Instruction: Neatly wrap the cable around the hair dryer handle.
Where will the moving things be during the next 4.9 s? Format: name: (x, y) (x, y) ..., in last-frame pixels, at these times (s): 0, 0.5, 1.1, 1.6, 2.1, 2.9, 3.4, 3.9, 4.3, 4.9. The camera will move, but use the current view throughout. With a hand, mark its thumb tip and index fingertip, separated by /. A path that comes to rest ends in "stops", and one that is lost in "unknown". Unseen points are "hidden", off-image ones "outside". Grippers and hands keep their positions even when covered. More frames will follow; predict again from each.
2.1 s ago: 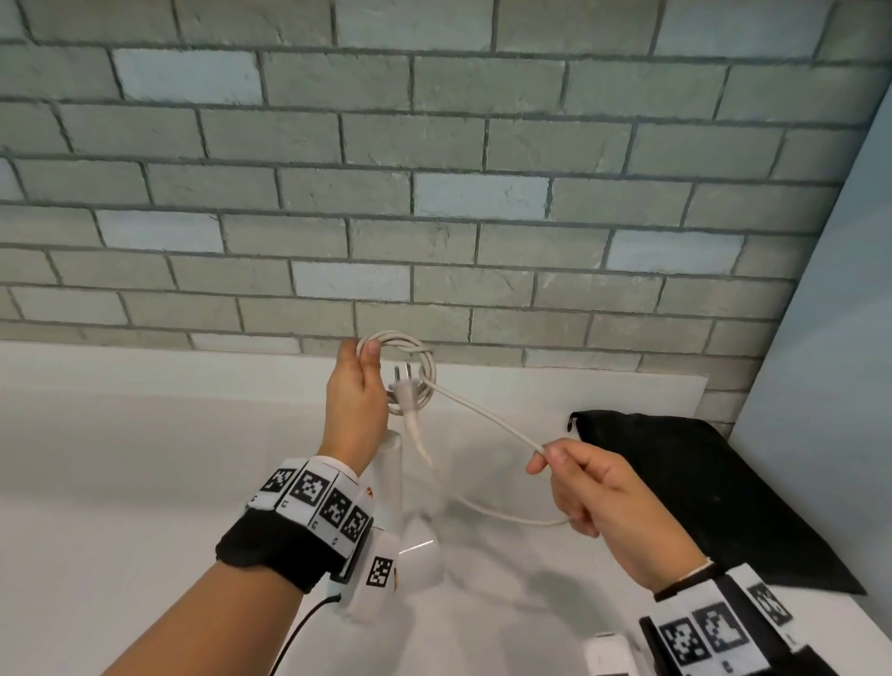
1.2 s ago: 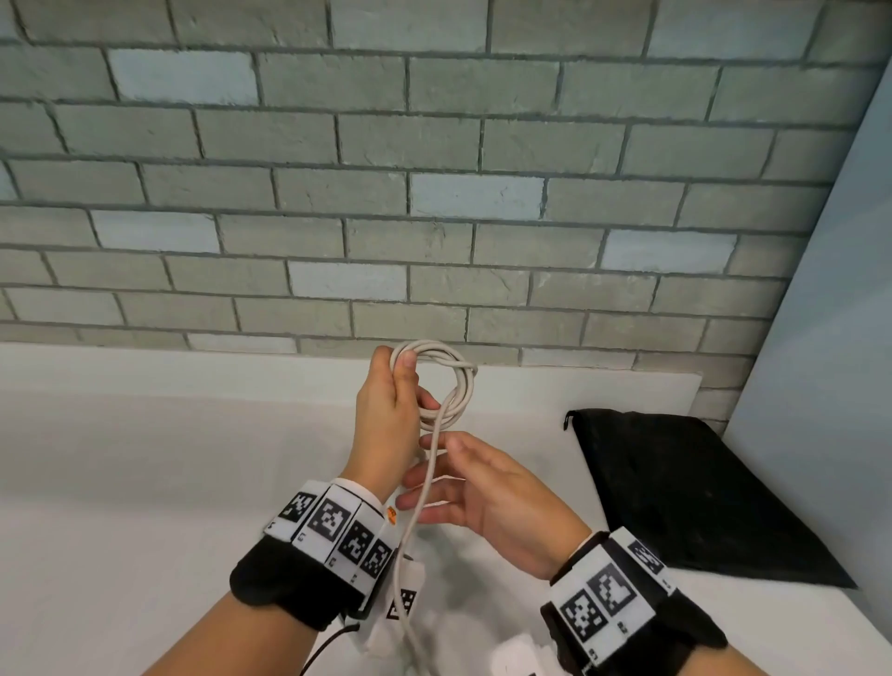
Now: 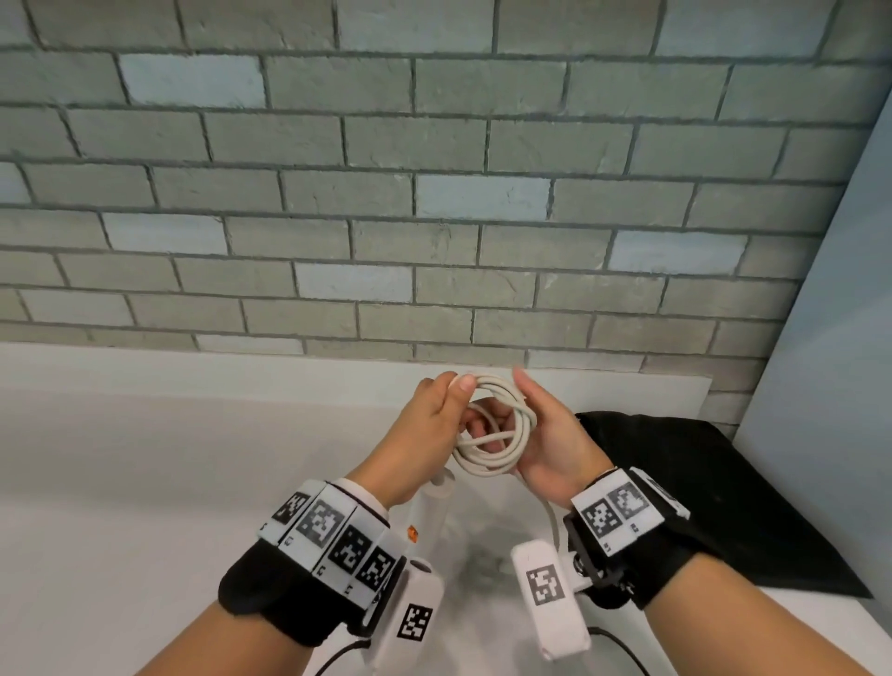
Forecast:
white hair dryer with cord: (435, 509) (439, 510) (439, 509) (423, 512) (413, 511) (427, 523) (422, 522) (422, 517) (422, 518) (420, 509)
left hand: (470, 366)/(485, 387) (470, 370)/(475, 393) (476, 367)/(480, 397) (480, 373)/(466, 392) (461, 373)/(444, 389) (473, 387)/(471, 423) (468, 375)/(456, 404) (461, 370)/(446, 392) (454, 361)/(444, 381) (435, 356)/(437, 386)
right hand: (498, 375)/(471, 405) (484, 415)/(494, 384) (479, 409)/(489, 412) (504, 377)/(513, 398) (541, 379)/(544, 397) (512, 409)/(498, 410) (491, 408)/(473, 383) (500, 439)/(498, 419) (546, 402)/(526, 396) (524, 453)/(507, 467)

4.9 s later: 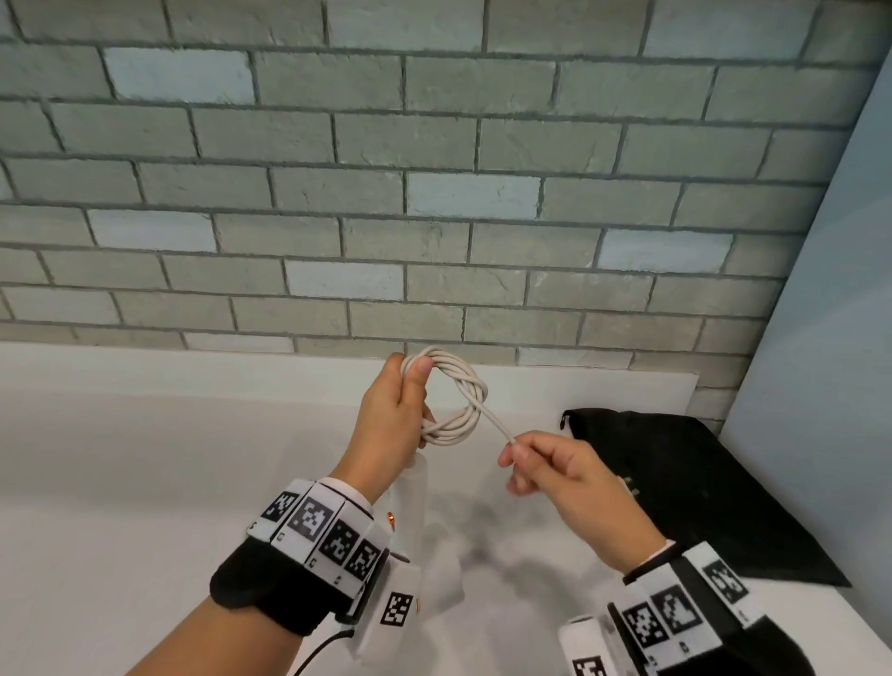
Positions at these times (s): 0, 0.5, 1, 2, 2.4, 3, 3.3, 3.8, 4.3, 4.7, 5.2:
white hair dryer with cord: (410, 505) (418, 512) (422, 514) (432, 522) (433, 521) (436, 529) (443, 533) (439, 533) (432, 523) (421, 519) (423, 518)
left hand: (425, 353)/(426, 382) (423, 356)/(439, 385) (434, 360)/(450, 382) (451, 373)/(482, 390) (437, 337)/(483, 421) (419, 336)/(504, 427) (494, 445)/(504, 419) (467, 453)/(478, 422) (480, 422)/(474, 390) (461, 386)/(458, 386) (469, 398)/(460, 383)
right hand: (513, 448)/(496, 462) (469, 430)/(448, 407) (468, 405)/(468, 388) (472, 424)/(453, 413) (462, 428)/(444, 425) (476, 400)/(462, 396) (481, 404)/(467, 387) (495, 381)/(476, 374) (480, 434)/(469, 394) (482, 443)/(462, 386) (492, 418)/(470, 384)

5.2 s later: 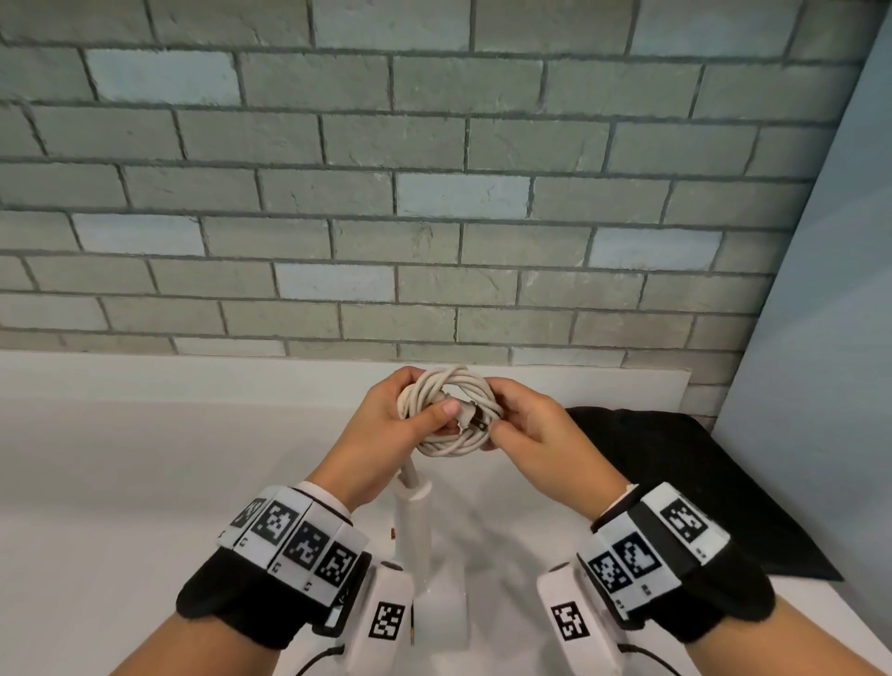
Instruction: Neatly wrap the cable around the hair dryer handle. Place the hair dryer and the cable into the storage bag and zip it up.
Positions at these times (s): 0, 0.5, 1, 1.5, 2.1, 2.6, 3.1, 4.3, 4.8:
white hair dryer with cord: (414, 523) (416, 525) (418, 530) (423, 525) (414, 538) (415, 529) (455, 597) (474, 588) (474, 588)
black zippered storage bag: (693, 485) (693, 485) (693, 485) (693, 485) (693, 485) (693, 485) (693, 485) (579, 539) (357, 482)
left hand: (459, 400)/(450, 385) (452, 387)/(469, 403) (470, 416)/(470, 405) (456, 403)/(472, 401) (459, 393)/(452, 392) (371, 405)/(363, 405) (382, 593)/(362, 596) (486, 481)/(500, 467) (318, 444)/(314, 443)
right hand: (483, 420)/(460, 386) (486, 422)/(473, 387) (484, 404)/(475, 384) (480, 388)/(480, 380) (507, 379)/(474, 373) (415, 556)/(401, 497) (475, 568)/(431, 563) (527, 502)/(502, 478) (459, 496)/(419, 460)

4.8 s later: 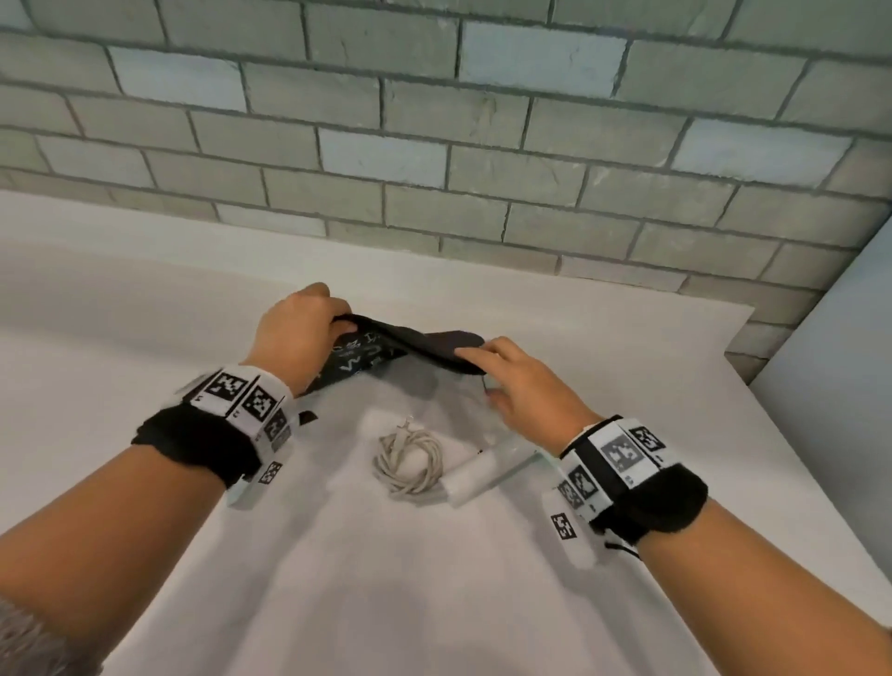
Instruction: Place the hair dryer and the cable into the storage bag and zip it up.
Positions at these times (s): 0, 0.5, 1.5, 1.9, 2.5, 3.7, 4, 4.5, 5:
white hair dryer with cord: (488, 470) (473, 460) (411, 485) (371, 451) hidden hidden hidden hidden hidden
black zippered storage bag: (394, 351) (326, 389) (336, 388) (386, 419) (458, 412) (455, 409) (449, 410) (448, 406) (460, 410)
left hand: (357, 316)/(352, 316) (342, 448)/(344, 417) (273, 443)/(303, 365) (310, 467)/(329, 373) (342, 467)/(411, 417) (491, 457)/(466, 461) (562, 490)/(517, 483) (517, 474)/(504, 482) (308, 435)/(296, 435)
right hand: (492, 384)/(456, 344) (472, 490)/(415, 454) (421, 525)/(354, 488) (378, 478)/(332, 444) (402, 434)/(391, 431) (551, 472)/(540, 455) (539, 466)/(537, 450) (543, 466)/(547, 439) (571, 500)/(566, 468)

